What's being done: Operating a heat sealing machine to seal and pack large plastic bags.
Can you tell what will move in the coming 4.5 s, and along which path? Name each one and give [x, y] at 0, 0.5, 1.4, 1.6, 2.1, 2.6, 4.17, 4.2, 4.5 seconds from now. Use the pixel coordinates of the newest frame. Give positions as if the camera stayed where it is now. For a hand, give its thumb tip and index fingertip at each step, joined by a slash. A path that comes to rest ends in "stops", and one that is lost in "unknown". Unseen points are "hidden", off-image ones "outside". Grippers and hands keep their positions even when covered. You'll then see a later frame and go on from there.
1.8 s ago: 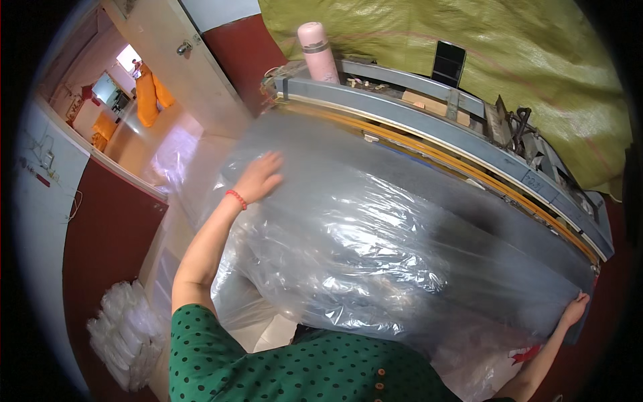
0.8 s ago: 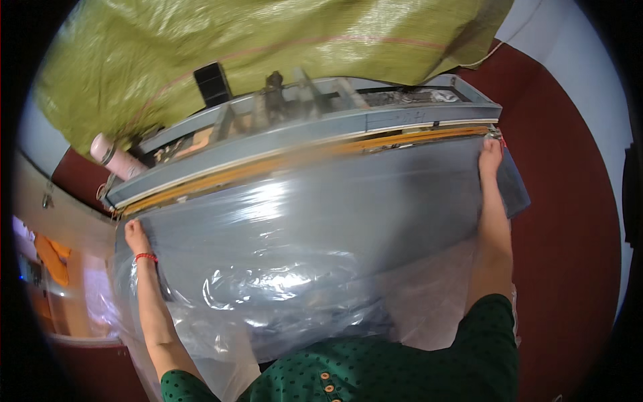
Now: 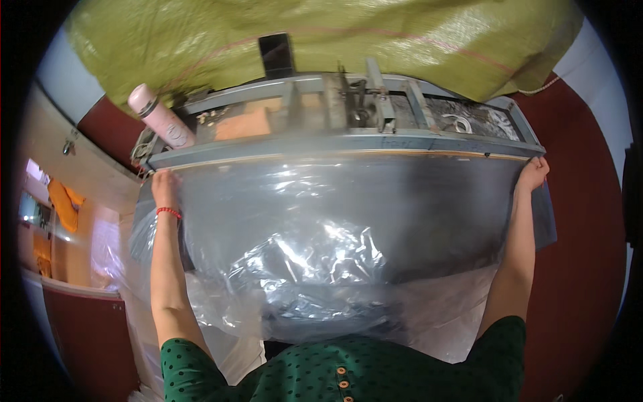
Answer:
large clear plastic bag: [337, 241] [255, 275] [296, 298] [287, 280] [299, 270] [306, 286] [356, 232] [354, 233] [349, 239]
left hand: [167, 170]/[169, 171] [127, 220]/[124, 214] [120, 282]/[122, 278] [116, 247]/[110, 236] [184, 245]/[177, 228] [181, 255]/[176, 247] [157, 169]/[158, 176] [155, 170]/[156, 177] [161, 168]/[162, 169]
right hand: [534, 155]/[535, 153] [236, 228]/[241, 217] [536, 199]/[538, 200] [541, 199]/[542, 202] [540, 198]/[541, 201] [542, 199]/[541, 201] [529, 159]/[531, 165] [529, 160]/[531, 166] [539, 165]/[542, 166]

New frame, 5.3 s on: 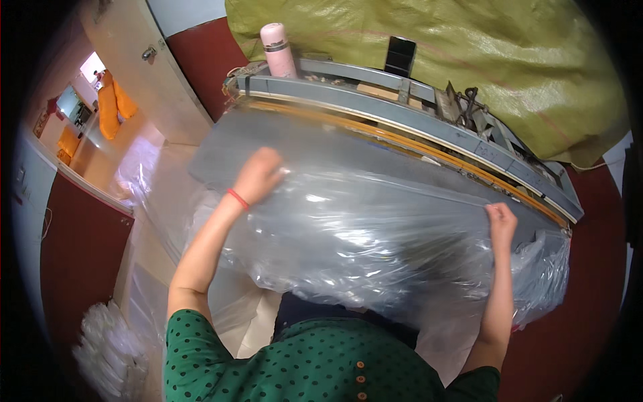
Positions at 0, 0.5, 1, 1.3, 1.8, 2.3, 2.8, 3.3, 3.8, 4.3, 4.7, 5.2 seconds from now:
large clear plastic bag: [367, 241] [378, 247] [373, 242] [381, 243] [406, 234] [410, 233] [415, 236] [408, 276] [378, 275] [372, 246] [359, 231] [365, 251]
left hand: [279, 170]/[279, 166] [258, 140]/[259, 134] [315, 203]/[311, 170] [314, 167]/[313, 154] [299, 116]/[300, 121] [287, 111]/[285, 114] [315, 130]/[314, 139] [416, 198]/[412, 197] [403, 199]/[407, 190] [266, 260]/[276, 256] [210, 151]/[210, 132] [281, 190]/[280, 172]
right hand: [490, 207]/[492, 211] [545, 248]/[545, 253] [546, 247]/[546, 254] [550, 257]/[548, 262] [556, 227]/[555, 229] [548, 211]/[548, 214] [563, 246]/[562, 246] [471, 221]/[480, 196] [417, 188]/[408, 183] [546, 229]/[543, 230] [560, 256]/[559, 260] [560, 263]/[559, 267]

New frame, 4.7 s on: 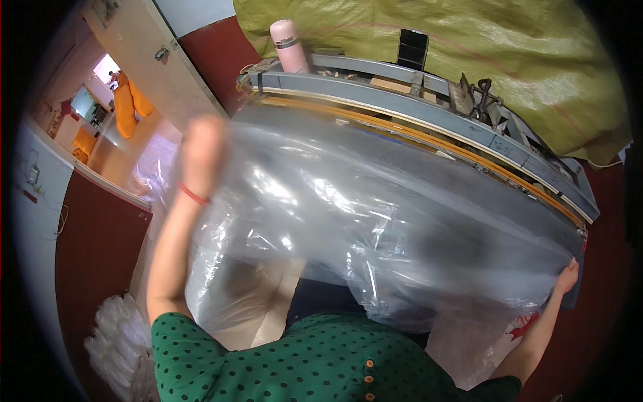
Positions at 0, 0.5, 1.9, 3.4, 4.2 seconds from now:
large clear plastic bag: [372, 226] [378, 247] [426, 227] [384, 252] [383, 256]
left hand: [222, 148]/[222, 129] [293, 185]/[293, 167] [280, 108]/[280, 113] [270, 195]/[272, 178] [286, 187]/[277, 158]
right hand: [574, 258]/[573, 262] [574, 264]/[573, 268] [571, 221]/[568, 223] [547, 244]/[548, 250] [558, 260]/[558, 268]

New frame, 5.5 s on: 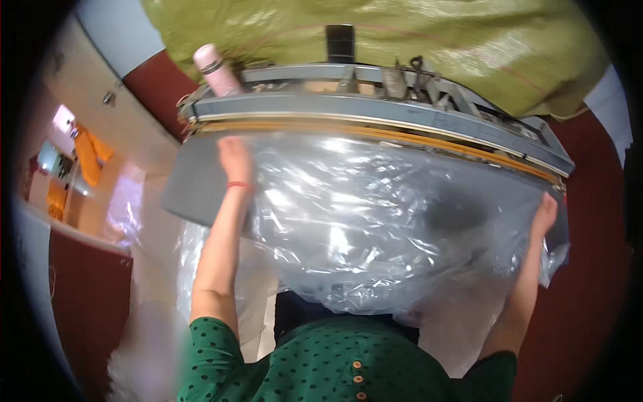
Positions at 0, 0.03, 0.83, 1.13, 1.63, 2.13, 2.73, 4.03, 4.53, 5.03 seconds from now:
large clear plastic bag: [372, 226] [369, 225] [368, 218] [366, 231] [332, 268] [320, 251] [318, 219] [267, 222] [235, 237] [173, 285]
left hand: [239, 139]/[241, 144] [236, 135]/[238, 140] [228, 133]/[239, 140] [261, 152]/[265, 157] [311, 209]/[296, 202] [168, 230]/[170, 227] [185, 153]/[154, 156] [176, 238]/[177, 236] [142, 278]/[143, 278] [121, 257]/[119, 258]
right hand: [545, 194]/[542, 196] [542, 189]/[540, 192] [536, 175]/[537, 176] [546, 245]/[549, 245] [369, 189]/[387, 134] [516, 150]/[514, 148] [557, 214]/[559, 217] [562, 185]/[567, 188] [447, 123]/[447, 119] [200, 314]/[191, 296]

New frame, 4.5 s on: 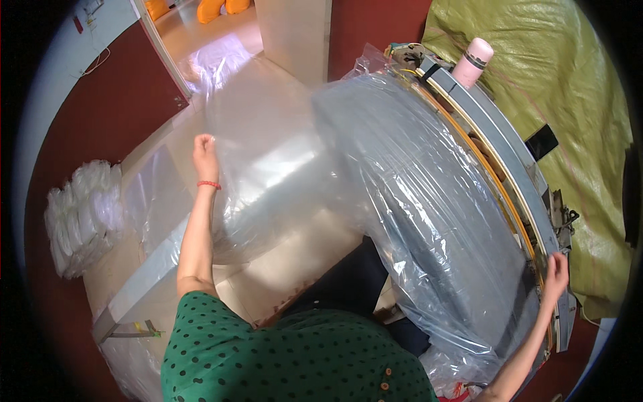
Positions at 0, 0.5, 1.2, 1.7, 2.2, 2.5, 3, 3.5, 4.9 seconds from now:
large clear plastic bag: [352, 191] [354, 219] [409, 218] [436, 241] [458, 237] [441, 256] [444, 225] [397, 192] [487, 326]
left hand: [217, 141]/[217, 142] [308, 125]/[304, 122] [258, 106]/[263, 98] [434, 146]/[441, 117] [412, 257]/[433, 238] [480, 235]/[494, 211] [214, 118]/[214, 112] [187, 238]/[194, 217] [481, 278]/[480, 279]
right hand: [552, 259]/[553, 256] [344, 266]/[343, 238] [562, 188]/[562, 178] [544, 193]/[546, 183] [569, 186]/[564, 188] [529, 209]/[525, 210] [594, 212]/[598, 210] [529, 240]/[524, 233] [528, 349]/[526, 351]

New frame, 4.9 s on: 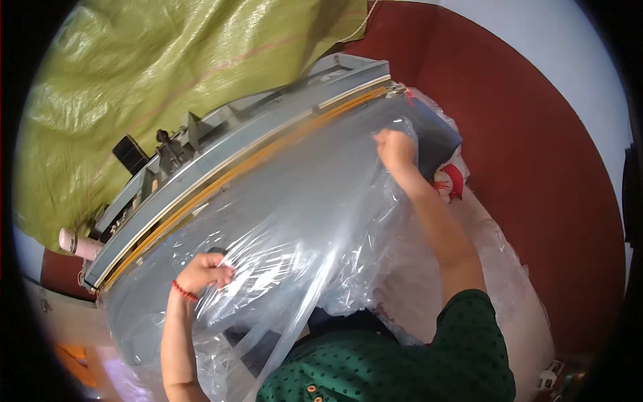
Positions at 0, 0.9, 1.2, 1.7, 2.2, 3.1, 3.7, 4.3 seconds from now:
large clear plastic bag: [301, 246] [236, 286] [248, 282] [256, 285] [257, 268] [238, 271] [212, 303] [258, 300]
left hand: [229, 273]/[231, 273] [120, 293]/[122, 284] [142, 272]/[139, 273] [151, 267]/[147, 267] [116, 270]/[120, 273] [111, 284]/[116, 285] [130, 328]/[116, 323] [160, 310]/[152, 303]
right hand: [377, 139]/[381, 140] [419, 119]/[426, 120] [435, 116]/[438, 117] [473, 134]/[469, 135] [436, 100]/[435, 100] [378, 94]/[382, 94] [252, 209]/[258, 206] [410, 129]/[419, 132]

